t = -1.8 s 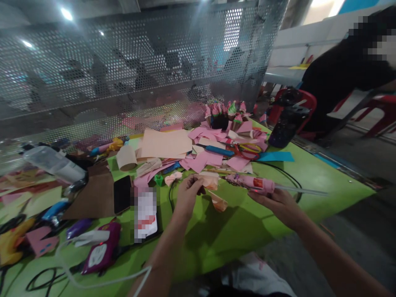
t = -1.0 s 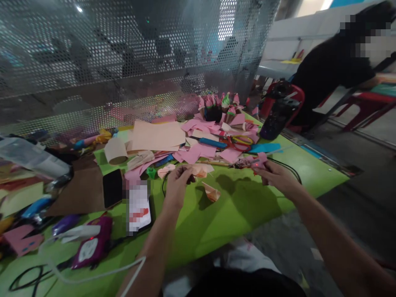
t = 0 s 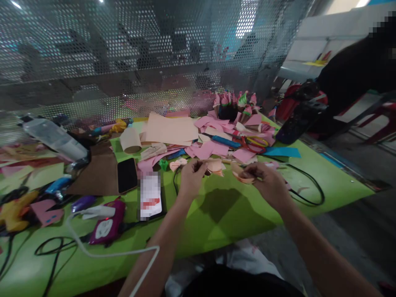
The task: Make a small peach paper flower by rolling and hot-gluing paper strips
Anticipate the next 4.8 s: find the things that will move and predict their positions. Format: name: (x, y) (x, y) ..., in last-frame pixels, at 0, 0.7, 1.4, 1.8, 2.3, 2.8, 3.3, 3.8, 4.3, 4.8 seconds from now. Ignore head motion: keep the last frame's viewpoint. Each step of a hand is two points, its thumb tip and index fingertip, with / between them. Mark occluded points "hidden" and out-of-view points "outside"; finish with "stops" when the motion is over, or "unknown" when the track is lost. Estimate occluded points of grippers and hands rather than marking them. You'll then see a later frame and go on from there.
left hand: (207, 164)/(207, 168) (210, 170)/(215, 171) (212, 169)/(217, 172) (212, 169)/(216, 173) (212, 169)/(216, 173) (213, 168)/(215, 173) (215, 167)/(217, 170) (216, 166)/(216, 170) (216, 167)/(214, 165) (215, 167)/(213, 166)
right hand: (244, 175)/(243, 175) (224, 169)/(225, 168) (227, 169)/(227, 167) (227, 169)/(226, 167) (227, 168)/(230, 166) (225, 167)/(229, 167) (228, 167)/(235, 167) (225, 167)/(224, 166) (225, 169)/(224, 169) (225, 169)/(224, 170)

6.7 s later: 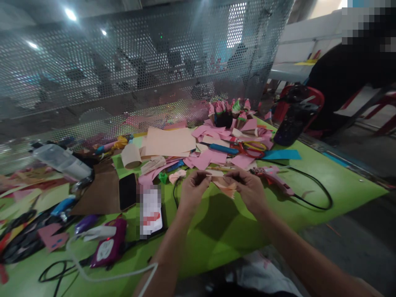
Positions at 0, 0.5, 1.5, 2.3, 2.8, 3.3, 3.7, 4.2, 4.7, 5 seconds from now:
peach paper strip flower: (225, 184) (225, 184) (221, 186) (221, 187) (223, 188) (217, 183) (211, 181) (213, 182) stops
left hand: (212, 177)/(210, 176) (213, 177)/(209, 176) (214, 179)/(213, 177) (216, 180)/(214, 179) (219, 183)/(217, 181) (213, 179)/(209, 177) (208, 176)/(205, 176) (210, 180)/(209, 178) stops
right hand: (225, 178)/(224, 178) (225, 179)/(225, 178) (223, 180)/(223, 178) (223, 181)/(224, 181) (223, 182)/(223, 183) (215, 176)/(215, 178) (210, 175)/(209, 176) (215, 177)/(215, 179) stops

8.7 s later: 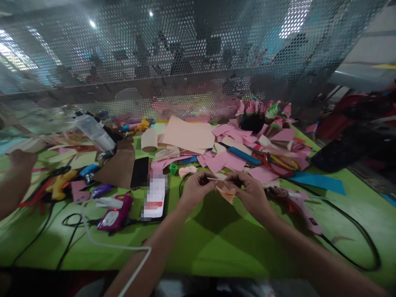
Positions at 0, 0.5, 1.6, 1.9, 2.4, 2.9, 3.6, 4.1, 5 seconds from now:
left hand: (218, 182)/(216, 180) (218, 182)/(215, 179) (217, 181)/(215, 179) (218, 181)/(215, 179) (217, 180)/(214, 178) (215, 178)/(212, 177) (213, 176)/(209, 176) (211, 175)/(209, 176) (215, 178)/(213, 177)

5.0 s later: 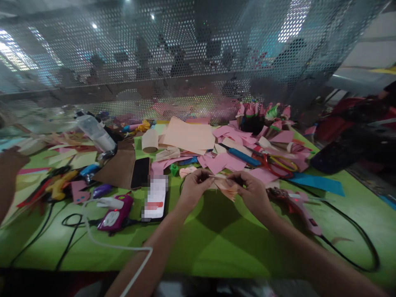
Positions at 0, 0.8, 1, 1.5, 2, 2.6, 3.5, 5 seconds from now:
peach paper strip flower: (225, 186) (224, 189) (223, 190) (224, 189) (223, 184) (217, 180) (220, 184) (221, 184)
left hand: (216, 179)/(214, 177) (219, 182)/(217, 180) (219, 183)/(217, 181) (220, 182)/(218, 179) (226, 181)/(222, 183) (219, 182)/(224, 180) (216, 184)/(213, 192) (221, 192)/(216, 198)

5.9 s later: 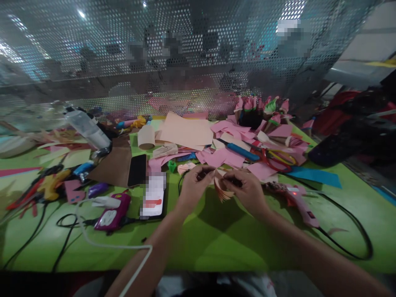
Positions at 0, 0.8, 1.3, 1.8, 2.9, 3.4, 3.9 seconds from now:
peach paper strip flower: (222, 185) (222, 187) (228, 190) (238, 256) (236, 192) (220, 182) (212, 175)
left hand: (214, 173)/(215, 170) (214, 173)/(214, 174) (223, 178)/(219, 180) (240, 237)/(242, 224) (219, 178)/(217, 177) (214, 171)/(211, 172) (209, 165)/(207, 171)

